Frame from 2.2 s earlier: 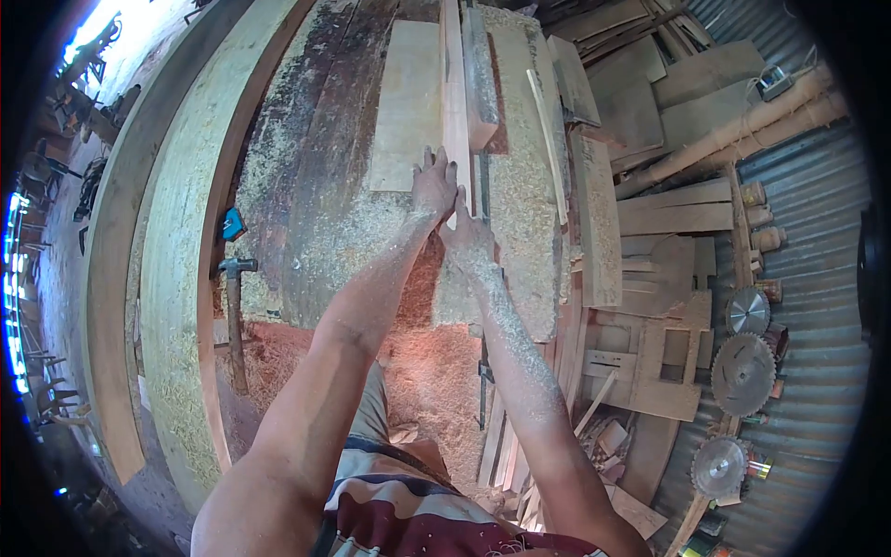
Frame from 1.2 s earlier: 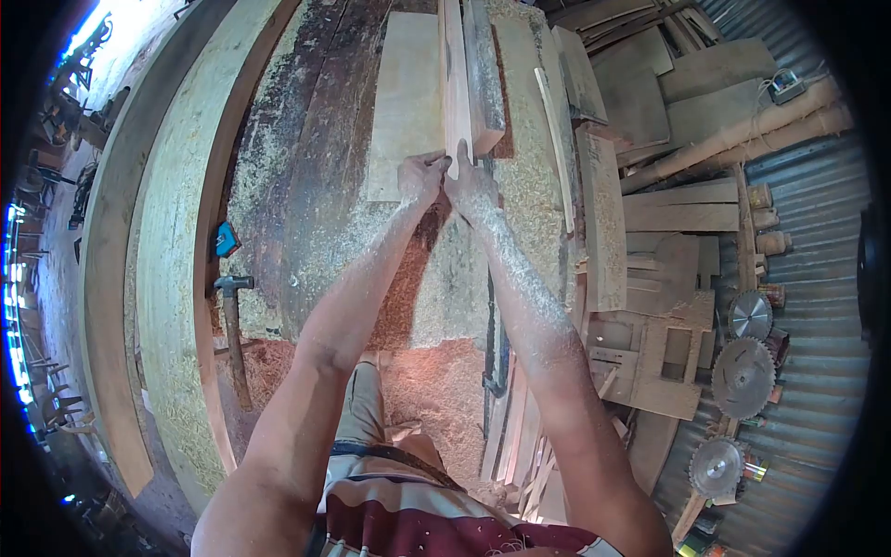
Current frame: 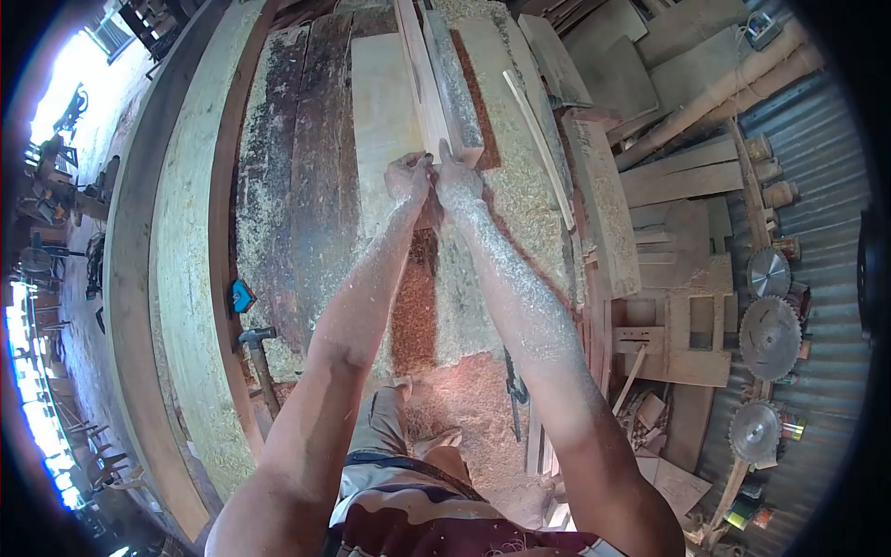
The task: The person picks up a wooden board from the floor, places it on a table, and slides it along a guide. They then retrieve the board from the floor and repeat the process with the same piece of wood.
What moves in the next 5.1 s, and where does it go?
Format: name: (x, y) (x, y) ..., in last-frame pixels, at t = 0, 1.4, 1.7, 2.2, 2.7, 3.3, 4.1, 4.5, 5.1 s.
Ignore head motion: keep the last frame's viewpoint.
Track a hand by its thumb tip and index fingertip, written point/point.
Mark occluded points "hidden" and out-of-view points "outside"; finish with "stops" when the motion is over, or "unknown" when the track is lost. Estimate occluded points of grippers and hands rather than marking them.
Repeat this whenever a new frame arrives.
long pale wooden board: (422, 77) (385, 104) hidden hidden hidden hidden hidden hidden hidden
long pale wooden board: hidden hidden hidden (399, 555) (394, 538) outside outside (495, 488) (490, 440)
left hand: (426, 159)/(424, 160) (378, 515)/(371, 514) outside (453, 551)/(454, 552) (440, 532)/(439, 538) outside (496, 539)/(510, 530) (496, 486)/(499, 474) (507, 399)/(476, 374)
right hand: (438, 172)/(447, 141) (484, 487)/(480, 468) (469, 495)/(465, 480) (451, 525)/(450, 515) (455, 491)/(454, 481) outside outside outside/(564, 544) (512, 541)/(510, 527)

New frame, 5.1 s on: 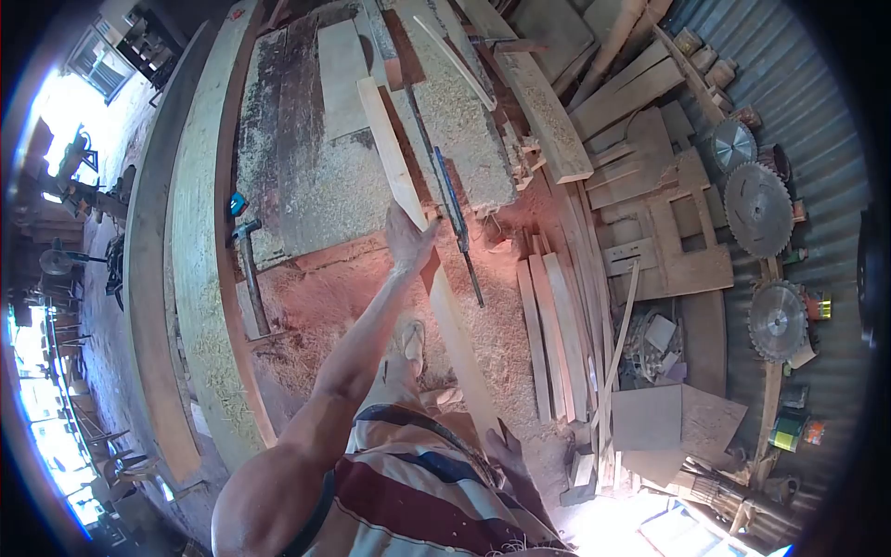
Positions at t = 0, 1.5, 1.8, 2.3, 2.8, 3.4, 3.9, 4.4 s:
long pale wooden board: (432, 272) (415, 194) (411, 183) (404, 166) (397, 142) (375, 103) (384, 114) (379, 104)
left hand: (437, 221)/(402, 193) (416, 153)/(384, 130) (412, 143)/(380, 122) (407, 123)/(372, 109) (401, 104)/(368, 91) (396, 113)/(361, 100) (409, 136)/(374, 119) (405, 117)/(374, 107)
right hand: (490, 432)/(490, 418) (462, 352)/(464, 343) (456, 337)/(460, 330) (451, 316)/(457, 313) (439, 280)/(444, 278) (414, 236)/(420, 239) (422, 216)/(429, 220) (417, 250)/(421, 218)

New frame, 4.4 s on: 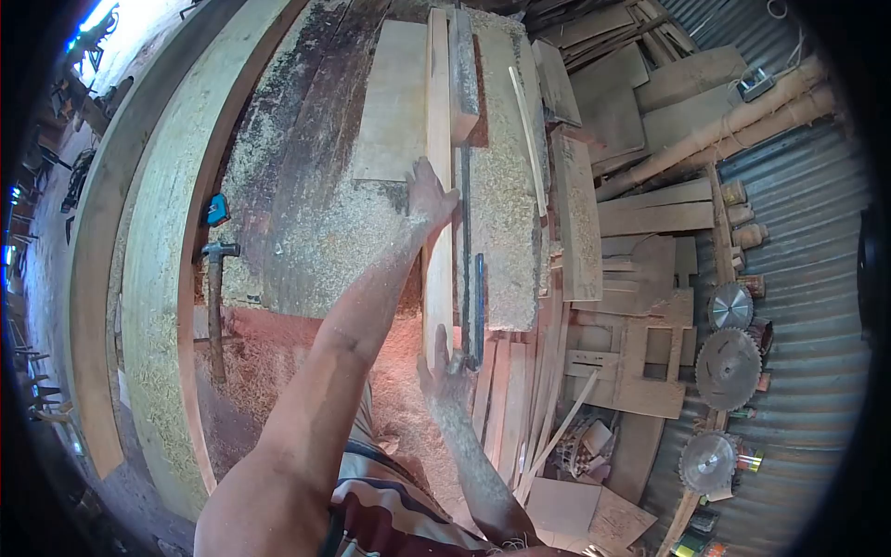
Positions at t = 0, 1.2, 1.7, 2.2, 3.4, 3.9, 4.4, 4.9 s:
long pale wooden board: (439, 174) (442, 137) (436, 119) (436, 104) (430, 52) stops
left hand: (456, 194)/(424, 163) (438, 222)/(429, 199) (435, 191)/(423, 177) (435, 169)/(424, 158) (428, 148)/(423, 146) (428, 129)/(423, 127) (430, 117)/(425, 119) (429, 107)/(426, 108)
right hand: (422, 363)/(439, 335) (427, 289)/(443, 255) (424, 258)/(444, 220) (426, 235)/(442, 203) (433, 165)/(442, 135) (434, 148)/(441, 121) (444, 141)/(449, 117) (429, 189)/(440, 165)

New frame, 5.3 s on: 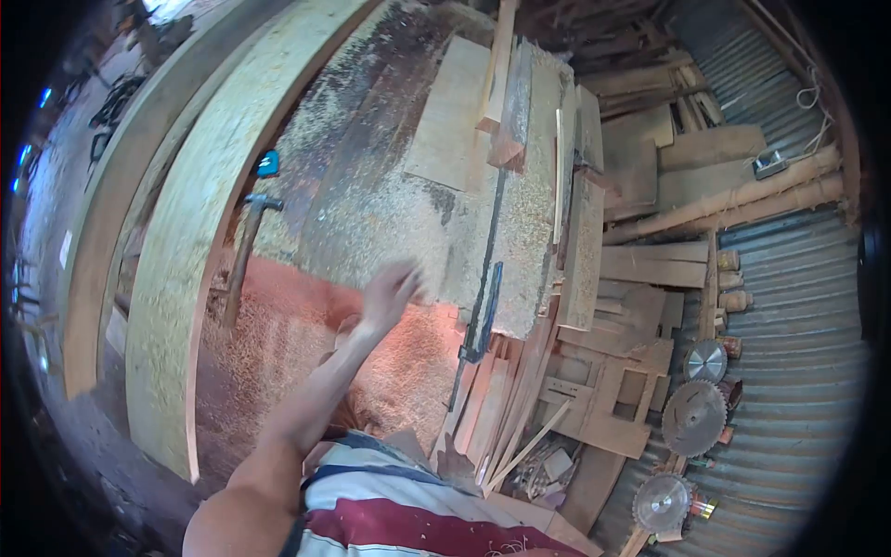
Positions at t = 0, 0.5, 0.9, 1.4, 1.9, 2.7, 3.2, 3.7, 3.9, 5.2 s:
long yellowish wooden board: hidden (291, 530) (291, 530) (257, 512) (260, 541) outside (364, 507) (421, 430) (433, 409) (453, 321)
left hand: (415, 276)/(413, 267) outside outside (291, 526)/(287, 533) (280, 551)/(276, 552) outside (335, 492)/(363, 468) (445, 391)/(425, 366) (460, 385)/(435, 346) (473, 305)/(449, 266)
right hand: (439, 453)/(449, 432) (419, 437)/(416, 426) (395, 486)/(403, 486) (452, 534)/(461, 532) (326, 529)/(335, 530) (362, 545)/(362, 524) outside (401, 539)/(401, 531) (410, 520)/(411, 507) (423, 467)/(429, 452)

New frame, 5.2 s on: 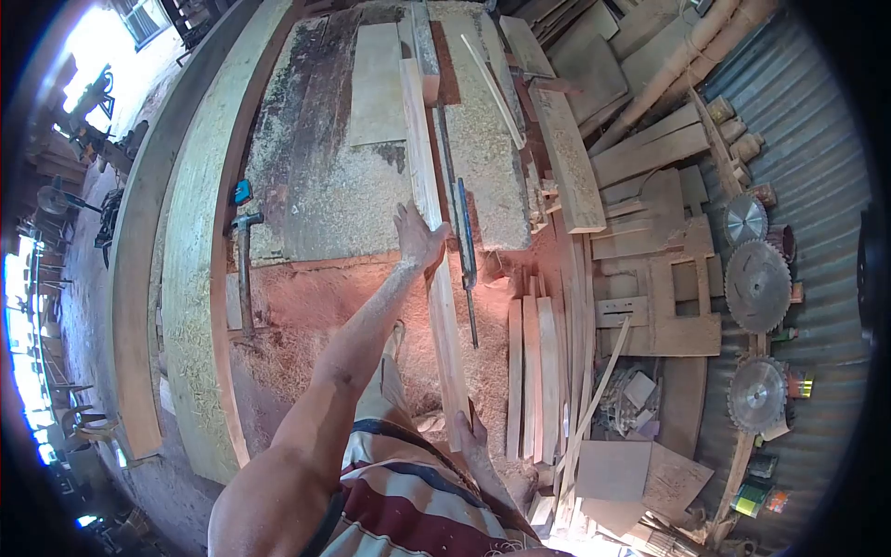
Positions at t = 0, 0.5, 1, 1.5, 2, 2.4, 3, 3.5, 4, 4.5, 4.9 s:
long yellowish wooden board: (434, 251) (433, 229) (429, 211) (426, 191) (422, 168) (420, 152) (418, 129) (417, 134) (412, 112) (400, 79) (396, 78)
left hand: (446, 227)/(410, 202) (443, 206)/(406, 182) (438, 185)/(405, 163) (436, 163)/(402, 142) (433, 138)/(397, 125) (430, 123)/(398, 111) (435, 131)/(398, 117) (434, 161)/(400, 137) (433, 144)/(400, 127) (429, 129)/(395, 113) (430, 120)/(396, 105)
right hand: (458, 414)/(466, 398) (456, 394)/(464, 378) (454, 371)/(461, 360) (450, 343)/(457, 333) (444, 305)/(446, 302) (439, 279)/(442, 277) (438, 264)/(444, 261) (432, 251)/(451, 242) (419, 260)/(433, 235) (418, 238)/(429, 204) (411, 221)/(426, 187)

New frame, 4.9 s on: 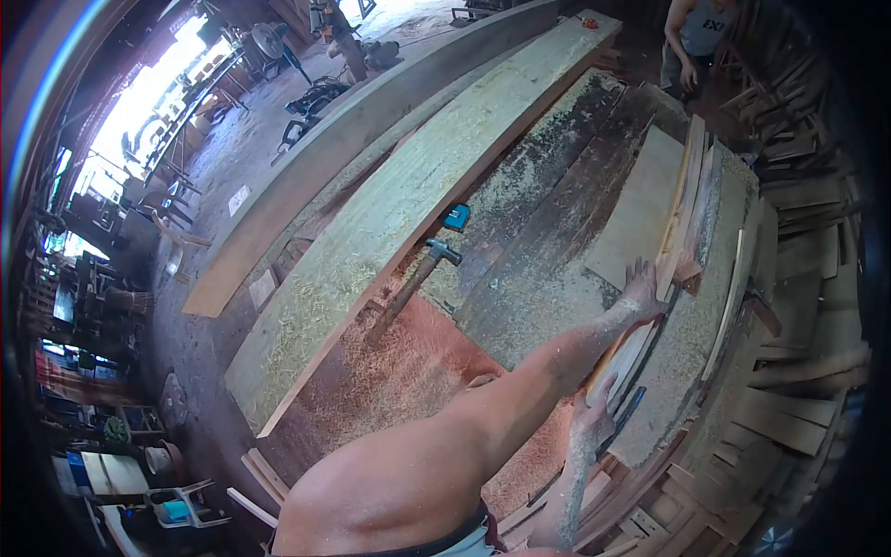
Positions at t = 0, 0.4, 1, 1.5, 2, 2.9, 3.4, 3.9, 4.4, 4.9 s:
long yellowish wooden board: (671, 244) (673, 241) (677, 238) (688, 216) (699, 214) (696, 207) (696, 189) (692, 183) (680, 186) hidden
left hand: (666, 307)/(649, 262) (635, 336)/(634, 306) (649, 311)/(644, 283) (657, 294)/(650, 266) (650, 294)/(642, 285) (661, 257)/(657, 244) (666, 241)/(662, 230) (665, 239)/(660, 235) (424, 429)/(430, 418) (325, 556)/outside
right hand: (582, 393)/(617, 375) (591, 384)/(623, 365) (608, 360)/(638, 338) (617, 340)/(648, 321) (632, 325)/(640, 317) (653, 280)/(672, 255) (661, 277)/(674, 251) (662, 255)/(678, 242) (491, 523)/(513, 507) (469, 521)/(472, 517)

